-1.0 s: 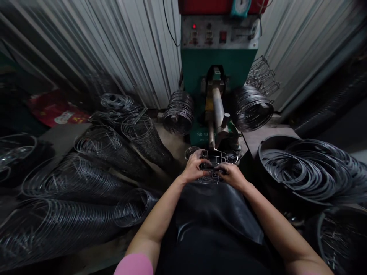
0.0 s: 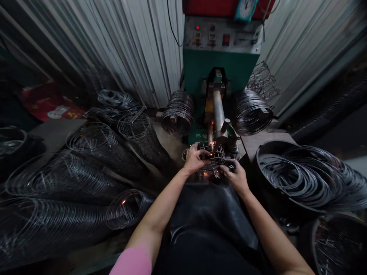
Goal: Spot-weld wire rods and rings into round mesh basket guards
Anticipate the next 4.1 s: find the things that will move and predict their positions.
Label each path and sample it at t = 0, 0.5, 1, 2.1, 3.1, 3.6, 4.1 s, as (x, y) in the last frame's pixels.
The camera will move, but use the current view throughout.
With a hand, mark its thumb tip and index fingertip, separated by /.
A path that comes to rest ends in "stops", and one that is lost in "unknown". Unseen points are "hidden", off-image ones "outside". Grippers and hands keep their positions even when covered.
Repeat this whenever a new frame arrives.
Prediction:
round wire mesh basket: (211, 160) (215, 158) hidden (210, 176) (210, 166) (212, 157) (209, 157)
round wire grid basket jig: (212, 159) (216, 157) hidden (211, 175) (211, 164) (213, 156) (209, 156)
small dark metal hand tool: (229, 164) (230, 186) (241, 188) (220, 179) (220, 163) (235, 176) (240, 189)
right hand: (221, 165)/(222, 161) (229, 180)/(230, 180) (234, 186)/(233, 184) (216, 184)/(211, 178) (215, 163)/(211, 162) (231, 175)/(230, 172) (239, 183)/(238, 180)

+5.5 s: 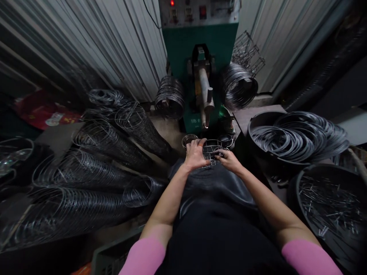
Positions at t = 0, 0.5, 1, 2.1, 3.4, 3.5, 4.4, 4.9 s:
round wire mesh basket: (209, 154) (208, 153) (207, 148) (205, 136) (205, 135) (205, 134) (207, 150) (206, 145)
round wire grid basket jig: (210, 152) (210, 151) (208, 147) (206, 135) (205, 133) (205, 133) (208, 149) (207, 144)
small dark metal hand tool: (220, 154) (220, 155) (217, 151) (213, 134) (231, 162) (233, 164) (216, 152) (215, 147)
left hand: (209, 161)/(207, 140) (208, 160)/(206, 139) (208, 155)/(204, 134) (205, 137)/(200, 121) unknown
right hand: (215, 156)/(211, 155) (215, 156)/(209, 154) (211, 153)/(208, 152) (210, 134)/(205, 133) unknown

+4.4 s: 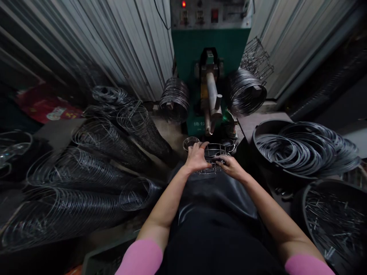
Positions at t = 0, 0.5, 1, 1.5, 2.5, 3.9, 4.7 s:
round wire mesh basket: (210, 158) (209, 152) (208, 146) (211, 142) hidden (211, 159) (212, 158)
round wire grid basket jig: (212, 157) (211, 151) (209, 145) (212, 141) hidden (212, 157) (213, 157)
small dark metal hand tool: (220, 160) (219, 155) (217, 144) (230, 143) hidden (219, 163) (220, 164)
left hand: (211, 166)/(209, 143) (211, 159)/(207, 137) (210, 150)/(206, 130) (210, 143)/(203, 125) unknown
right hand: (216, 162)/(211, 161) (214, 157)/(210, 156) (212, 146)/(209, 146) (222, 144)/(223, 139) unknown

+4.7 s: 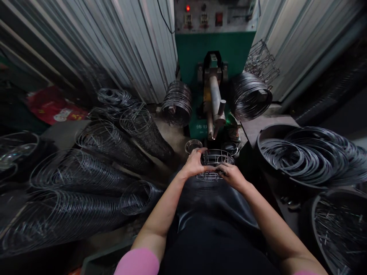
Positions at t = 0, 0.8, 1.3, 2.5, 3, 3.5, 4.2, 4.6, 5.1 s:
round wire mesh basket: (214, 164) (210, 152) (209, 151) (211, 144) (210, 139) (209, 138) (201, 158) (108, 210) (119, 201)
round wire grid basket jig: (215, 163) (212, 153) (211, 151) (212, 143) (212, 139) (213, 137) (211, 146) (193, 159) (193, 161)
small dark metal hand tool: (222, 170) (220, 159) (220, 154) (226, 142) (230, 131) (227, 134) (223, 138) hidden hidden
left hand: (213, 170)/(207, 149) (210, 154)/(209, 140) (211, 149)/(208, 137) (211, 137)/(208, 128) (208, 127)/(206, 125) (201, 119)/(202, 121) (193, 160)/(195, 160) (119, 191)/(122, 189) (142, 202)/(146, 201)
right hand: (219, 172)/(212, 171) (215, 160)/(210, 160) (215, 155)/(212, 155) (221, 141)/(219, 142) (223, 129)/(221, 130) (216, 124)/(217, 126) (219, 137)/(220, 140) (201, 152)/(204, 152) unknown

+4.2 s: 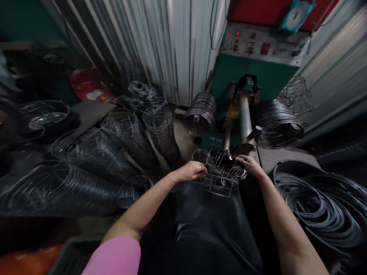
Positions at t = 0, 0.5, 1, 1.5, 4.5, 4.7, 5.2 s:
round wire mesh basket: (218, 177) (117, 202) (121, 192) (115, 196) (135, 197) stops
round wire grid basket jig: (225, 165) (203, 174) (203, 177) (202, 181) (211, 218) (210, 219) (212, 211)
thin wire rings: hidden hidden hidden hidden hidden (311, 192) (300, 156)
small dark metal hand tool: (241, 160) hidden hidden hidden hidden hidden (332, 160)
left hand: (206, 176)/(207, 176) (125, 184)/(128, 183) (139, 200)/(142, 199) (145, 196)/(146, 190) (199, 205)/(199, 190) (198, 206)/(197, 191) (204, 193)/(205, 187)
right hand: (236, 158)/(236, 161) (216, 169)/(217, 169) unknown

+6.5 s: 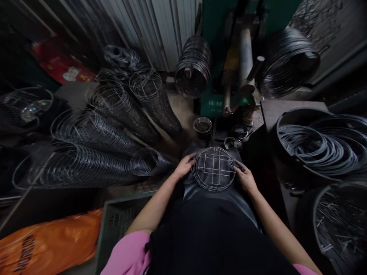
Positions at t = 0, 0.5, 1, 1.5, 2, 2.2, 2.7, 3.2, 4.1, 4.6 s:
small dark metal hand tool: (240, 167) (239, 165) (239, 171) (237, 170) (245, 172) (241, 170) (240, 170) (239, 171) (242, 155) (240, 154)
left hand: (196, 161)/(197, 154) (197, 164)/(199, 155) (194, 178)/(198, 157) (203, 187)/(198, 156) (195, 166)/(193, 153) (200, 162)/(199, 153) (198, 163)/(200, 154) (207, 185)/(199, 155) (207, 112)/(202, 97) (204, 101)/(200, 91)
right hand: (232, 167)/(232, 161) (232, 164)/(230, 159) (231, 173)/(232, 163) (230, 173)/(230, 163) (239, 170)/(238, 164) (235, 169)/(234, 162) (234, 168)/(232, 163) (232, 170)/(231, 164) (237, 152)/(235, 153) (236, 151)/(234, 152)

